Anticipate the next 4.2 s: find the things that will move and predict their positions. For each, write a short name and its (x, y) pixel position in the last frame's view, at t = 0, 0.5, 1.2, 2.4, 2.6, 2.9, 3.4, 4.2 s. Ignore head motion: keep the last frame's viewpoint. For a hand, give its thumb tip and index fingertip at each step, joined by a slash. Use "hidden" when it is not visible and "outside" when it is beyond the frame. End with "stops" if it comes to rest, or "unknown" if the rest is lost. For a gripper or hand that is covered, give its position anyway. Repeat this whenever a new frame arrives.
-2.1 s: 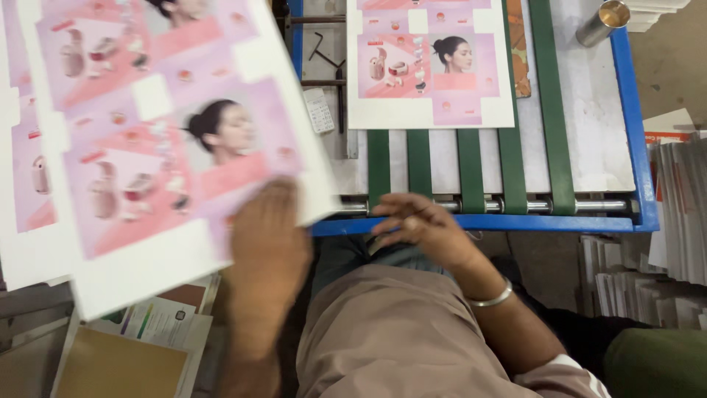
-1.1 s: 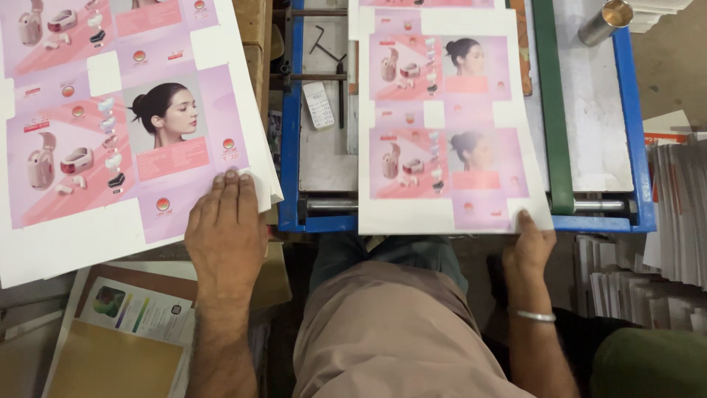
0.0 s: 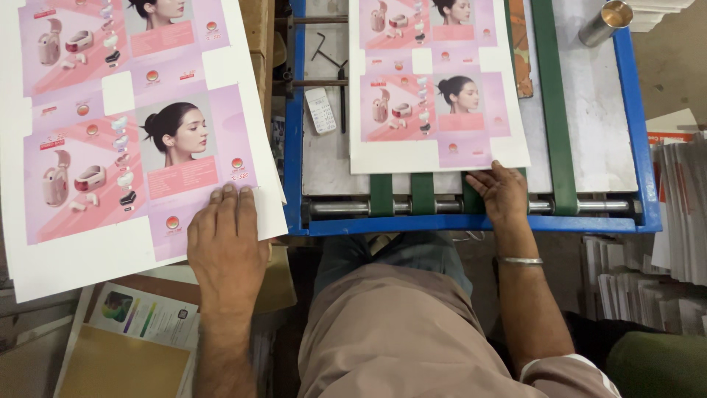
pink printed packaging sheet: (433, 69) (425, 56) hidden hidden hidden hidden hidden hidden
pink printed packaging sheet: (130, 122) (183, 135) (411, 93) (432, 79) (427, 69) (430, 60) stops
pink printed packaging sheet: hidden (123, 124) (123, 124) (123, 124) (124, 122) (122, 127) (267, 132) (439, 132)
left hand: (259, 226)/(245, 190) (316, 224)/(303, 182) (254, 211)/(237, 171) (251, 224)/(239, 191) (236, 228)/(225, 193) (224, 229)/(213, 187) (351, 253)/(324, 199) (251, 214)/(236, 187)
right hand: (496, 163)/(491, 159) (411, 211)/(394, 198) (507, 171)/(515, 156) (503, 167)/(501, 164) (502, 170)/(495, 167) (459, 186)/(451, 174) (423, 191)/(418, 172) (510, 230)/(519, 216)

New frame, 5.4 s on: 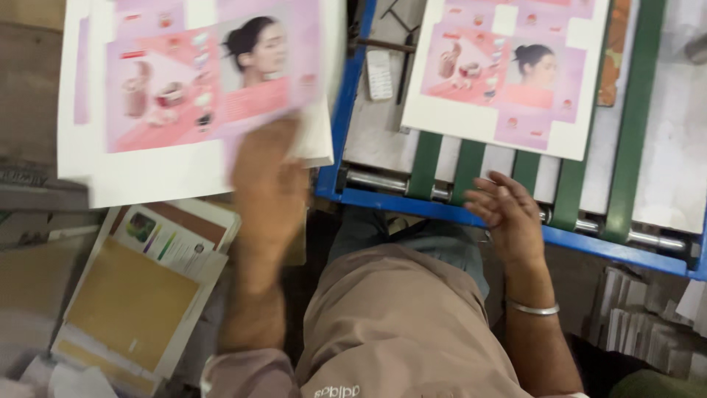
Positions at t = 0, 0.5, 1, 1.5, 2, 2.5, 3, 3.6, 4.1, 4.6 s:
pink printed packaging sheet: (199, 77) (384, 107) (515, 112) (502, 128) (513, 77) (518, 39) (518, 39) hidden hidden hidden
pink printed packaging sheet: hidden (158, 94) (195, 70) (203, 45) (203, 45) (197, 42) (286, 68) (495, 86) (491, 123) (498, 82)
left hand: (299, 162)/(301, 127) (368, 202)/(344, 145) (291, 145)/(277, 118) (291, 162)/(291, 151) (293, 169)/(292, 151) (272, 186)/(271, 140) (413, 223)/(408, 170) (293, 170)/(283, 127) (286, 163)/(283, 144) (286, 172)/(285, 147)
right hand: (502, 192)/(491, 178) (501, 178)/(504, 157) (569, 220)/(582, 206) (547, 243)/(557, 232) (547, 187)/(539, 184) (512, 189)/(505, 180) (418, 189)/(404, 179) (560, 194)/(573, 181) (548, 242)/(558, 231) (554, 185)/(553, 180)

